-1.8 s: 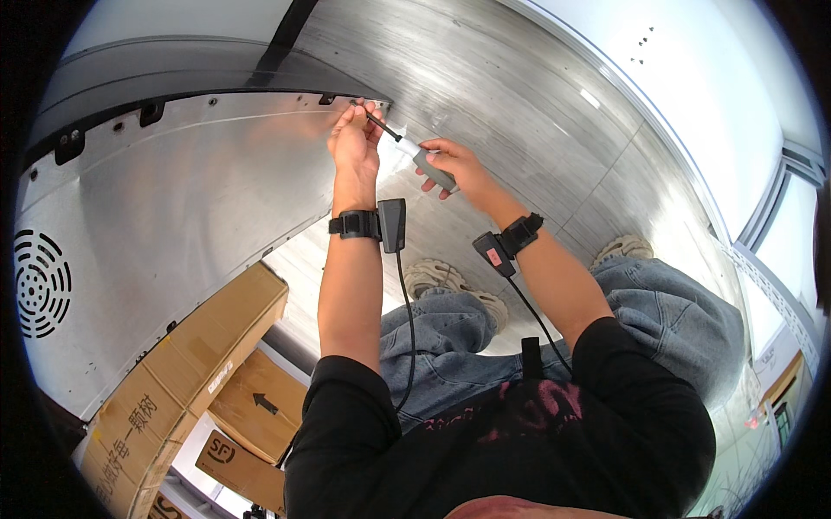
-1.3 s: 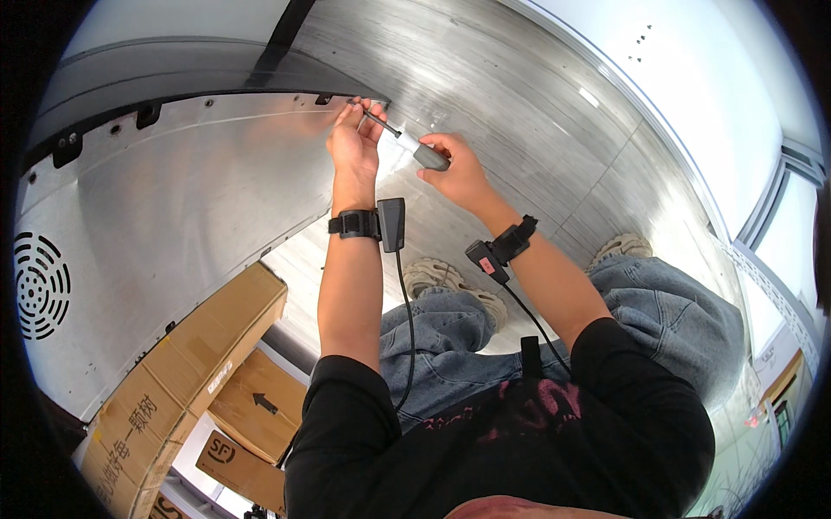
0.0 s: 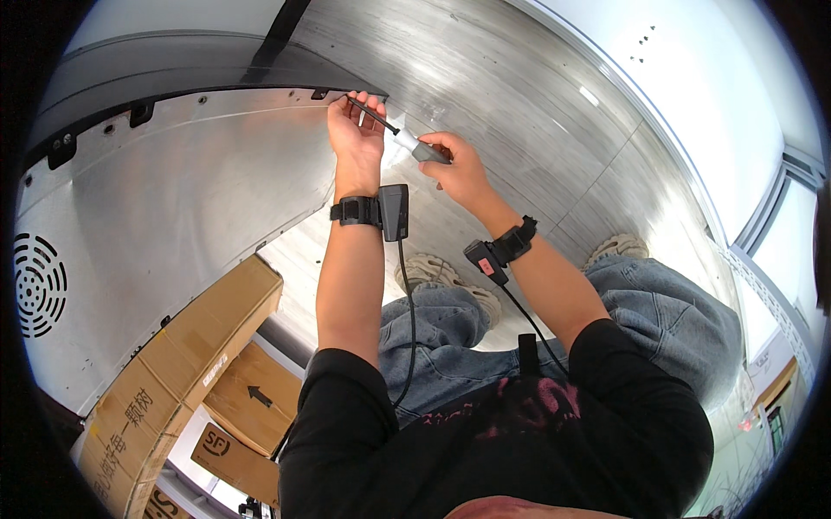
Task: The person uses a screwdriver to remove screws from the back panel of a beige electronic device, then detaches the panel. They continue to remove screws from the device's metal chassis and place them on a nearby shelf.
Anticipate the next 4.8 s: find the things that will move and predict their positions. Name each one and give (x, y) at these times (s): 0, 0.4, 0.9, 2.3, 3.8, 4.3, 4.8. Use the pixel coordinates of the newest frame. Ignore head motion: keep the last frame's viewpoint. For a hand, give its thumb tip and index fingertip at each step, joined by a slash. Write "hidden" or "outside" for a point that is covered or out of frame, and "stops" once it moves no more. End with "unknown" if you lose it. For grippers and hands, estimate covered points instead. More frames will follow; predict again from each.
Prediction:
right hand: (422, 167)/(422, 144) (423, 162)/(418, 147) (424, 158)/(417, 146) (433, 149)/(417, 146) (418, 161)/(413, 140) stops

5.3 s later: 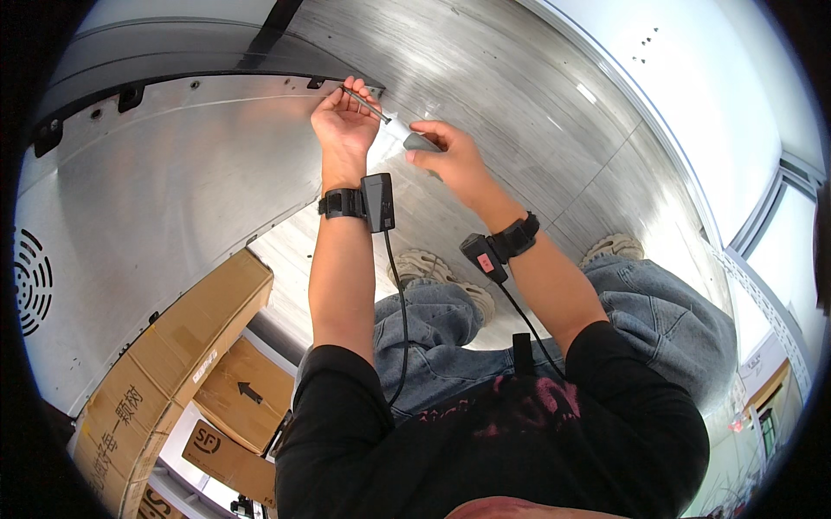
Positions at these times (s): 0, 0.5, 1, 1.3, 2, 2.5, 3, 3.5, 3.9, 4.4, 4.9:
gray and white screwdriver: (399, 131) (399, 135) (400, 136) (400, 136) (399, 137) (401, 136) (400, 137) (400, 136) (397, 141) (427, 133) (560, 121)
small dark screw: (340, 86) (341, 87) (341, 86) (340, 87) (341, 86) (341, 87) (339, 89) (339, 89) (342, 90) (365, 74) (570, 35)
left hand: (339, 92)/(351, 79) (339, 91)/(350, 80) (339, 90)/(349, 80) (339, 91)/(349, 81) (340, 91)/(349, 81) (339, 92)/(348, 81) (340, 93)/(348, 87) (343, 90)/(350, 89) (345, 93)/(351, 91) (364, 79)/(376, 70) (533, 27)/(544, 31)
right hand: (411, 150)/(411, 133) (414, 152)/(410, 134) (415, 149)/(410, 135) (417, 148)/(411, 134) (412, 149)/(410, 135) (419, 148)/(411, 133) (409, 164)/(409, 138) (418, 158)/(412, 137) (415, 163)/(408, 143) (450, 149)/(437, 134) (581, 147)/(563, 128)

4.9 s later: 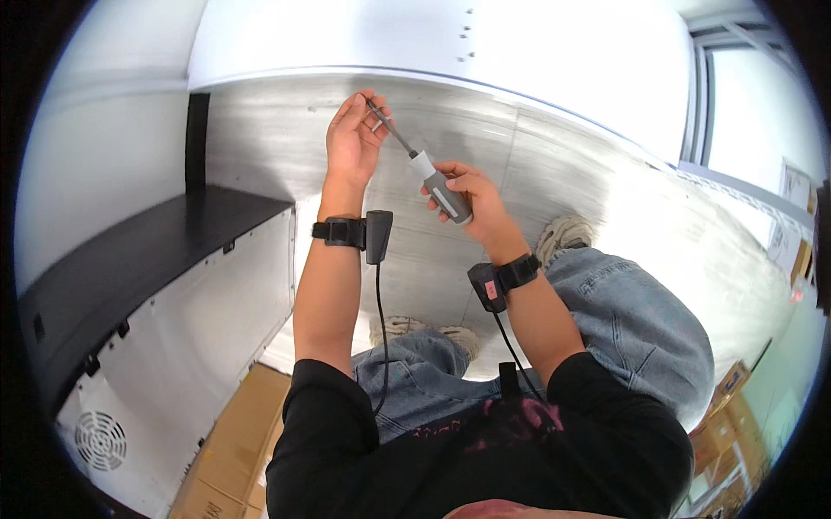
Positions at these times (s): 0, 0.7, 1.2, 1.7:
gray and white screwdriver: (423, 166) (493, 150) (453, 149) (339, 224)
small dark screw: (367, 100) (469, 58) (454, 65) (454, 65)
left hand: (357, 98)/(371, 92) (457, 65)/(454, 60) (393, 92)/(392, 87) (295, 205)/(301, 194)
right hand: (451, 179)/(432, 169) (510, 171)/(498, 156) (475, 167)/(463, 152) (366, 229)/(361, 226)

